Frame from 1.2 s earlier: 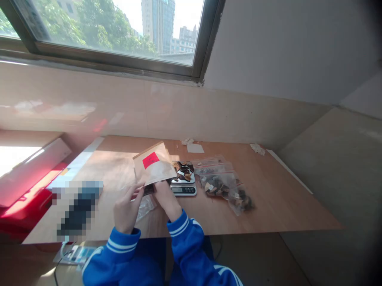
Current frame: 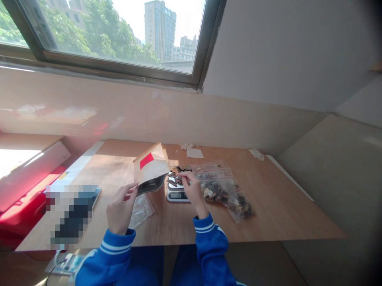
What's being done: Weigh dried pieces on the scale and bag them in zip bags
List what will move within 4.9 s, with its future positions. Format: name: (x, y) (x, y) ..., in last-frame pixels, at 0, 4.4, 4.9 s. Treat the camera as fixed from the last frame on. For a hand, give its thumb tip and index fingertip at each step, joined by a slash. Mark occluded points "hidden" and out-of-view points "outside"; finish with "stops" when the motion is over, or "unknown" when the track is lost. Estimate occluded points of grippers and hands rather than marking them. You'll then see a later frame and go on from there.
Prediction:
brown paper pouch with red label: (152, 168) (148, 178) (151, 179)
left hand: (138, 188)/(137, 183) (144, 199)/(145, 194) (147, 201)/(148, 196)
right hand: (184, 177)/(177, 176) (138, 189)/(135, 181) (140, 187)/(138, 183)

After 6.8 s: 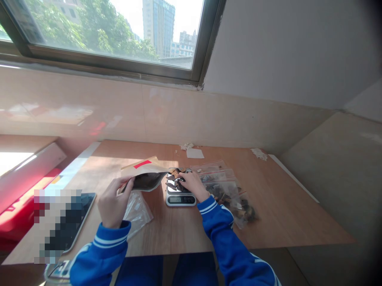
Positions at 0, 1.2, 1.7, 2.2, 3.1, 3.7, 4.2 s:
brown paper pouch with red label: (145, 174) (144, 174) (141, 167) (135, 156) stops
clear zip bag: (138, 212) (138, 212) (138, 212) (138, 212) (132, 214) (170, 213) (149, 203)
left hand: (133, 181)/(131, 178) (132, 179)/(129, 179) (129, 164)/(127, 164) (106, 155)/(108, 151) (144, 205)/(141, 208) (157, 213)/(156, 222) (143, 192)/(145, 197)
right hand: (180, 180)/(179, 178) (175, 168)/(173, 166) (187, 174)/(183, 173) (202, 216)/(197, 214) (213, 200)/(210, 189) (179, 205)/(176, 216) (183, 182)/(187, 170)

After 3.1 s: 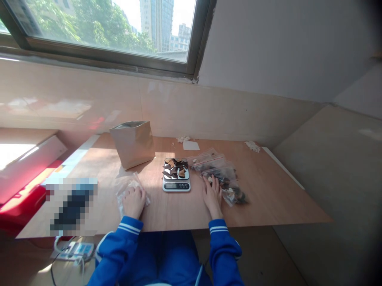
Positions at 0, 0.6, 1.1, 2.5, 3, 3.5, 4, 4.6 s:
clear zip bag: (131, 193) (165, 189) (145, 177) (158, 190) (153, 187) stops
bunch of dark dried pieces: (175, 168) (175, 168) (174, 168) (168, 166) (170, 168) (171, 166) (170, 166) (160, 174)
left hand: (142, 190)/(140, 194) (154, 194)/(153, 202) (141, 176)/(143, 181) (156, 180)/(157, 185) (149, 180)/(151, 184) stops
right hand: (206, 187)/(204, 177) (174, 188)/(172, 198) (179, 170)/(183, 160) (161, 172)/(163, 181) (169, 164)/(170, 163) (167, 172)/(175, 169) (170, 171)/(173, 171) (154, 176)/(156, 173)

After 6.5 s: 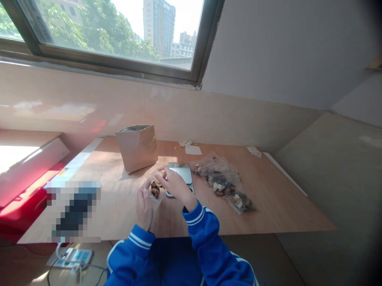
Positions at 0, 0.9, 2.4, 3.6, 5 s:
clear zip bag: (155, 191) (156, 189) (172, 202) stops
bunch of dark dried pieces: (155, 190) (157, 187) (172, 207) (172, 203) (171, 203)
left hand: (146, 189)/(149, 180) (146, 190)/(150, 185) (158, 188)/(161, 189) (160, 187)/(160, 188) (161, 188)/(160, 186)
right hand: (157, 173)/(157, 172) (176, 168)/(174, 164) (193, 192)/(183, 187) (189, 190)/(186, 194) (188, 191)/(185, 191)

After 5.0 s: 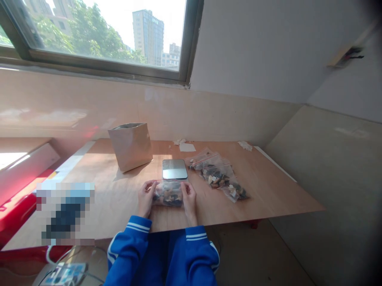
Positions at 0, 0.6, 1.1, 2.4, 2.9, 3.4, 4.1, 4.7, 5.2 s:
clear zip bag: (168, 194) (170, 193) (169, 194) (164, 196) (168, 197) (169, 197) (169, 199) (199, 186) (205, 187)
bunch of dark dried pieces: (168, 197) (170, 197) (169, 197) (164, 200) (168, 200) (169, 202) (169, 203) (200, 192) (204, 188)
left hand: (157, 182)/(156, 182) (156, 183)/(156, 184) (159, 186)/(160, 186) (164, 190)/(163, 190) (164, 190)/(164, 189) (164, 190)/(163, 189) (153, 184)/(160, 193) (161, 187)/(167, 196) (155, 186)/(156, 187)
right hand: (183, 184)/(181, 185) (186, 184)/(184, 184) (183, 185)/(181, 184) (168, 188)/(165, 190) (170, 186)/(171, 189) (178, 187)/(174, 191) (183, 187)/(181, 192) (212, 171)/(210, 177) (210, 180)/(208, 176)

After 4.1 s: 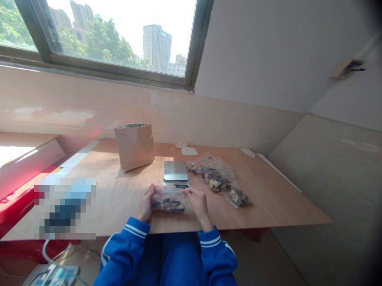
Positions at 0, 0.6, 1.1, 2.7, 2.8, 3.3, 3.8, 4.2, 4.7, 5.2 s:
brown paper pouch with red label: (135, 146) (135, 146) (135, 146) hidden (150, 150) stops
clear zip bag: (169, 200) (200, 188) (206, 191) (205, 191) (205, 191) (206, 192) (187, 188) (161, 183) (156, 190) (173, 198)
bunch of dark dried pieces: (169, 204) (201, 195) (205, 192) (204, 194) (204, 194) (204, 194) (188, 196) (183, 197) (178, 197) (173, 198)
left hand: (154, 184)/(160, 193) (162, 187)/(167, 197) (156, 187)/(156, 187) unknown
right hand: (184, 188)/(182, 193) (214, 174)/(211, 180) (212, 185)/(209, 180) (212, 188)/(207, 182) (212, 188)/(207, 181) (209, 188)/(205, 178) (190, 188)/(189, 190) (171, 191)/(165, 192) (163, 197)/(158, 196) (191, 186)/(188, 189)

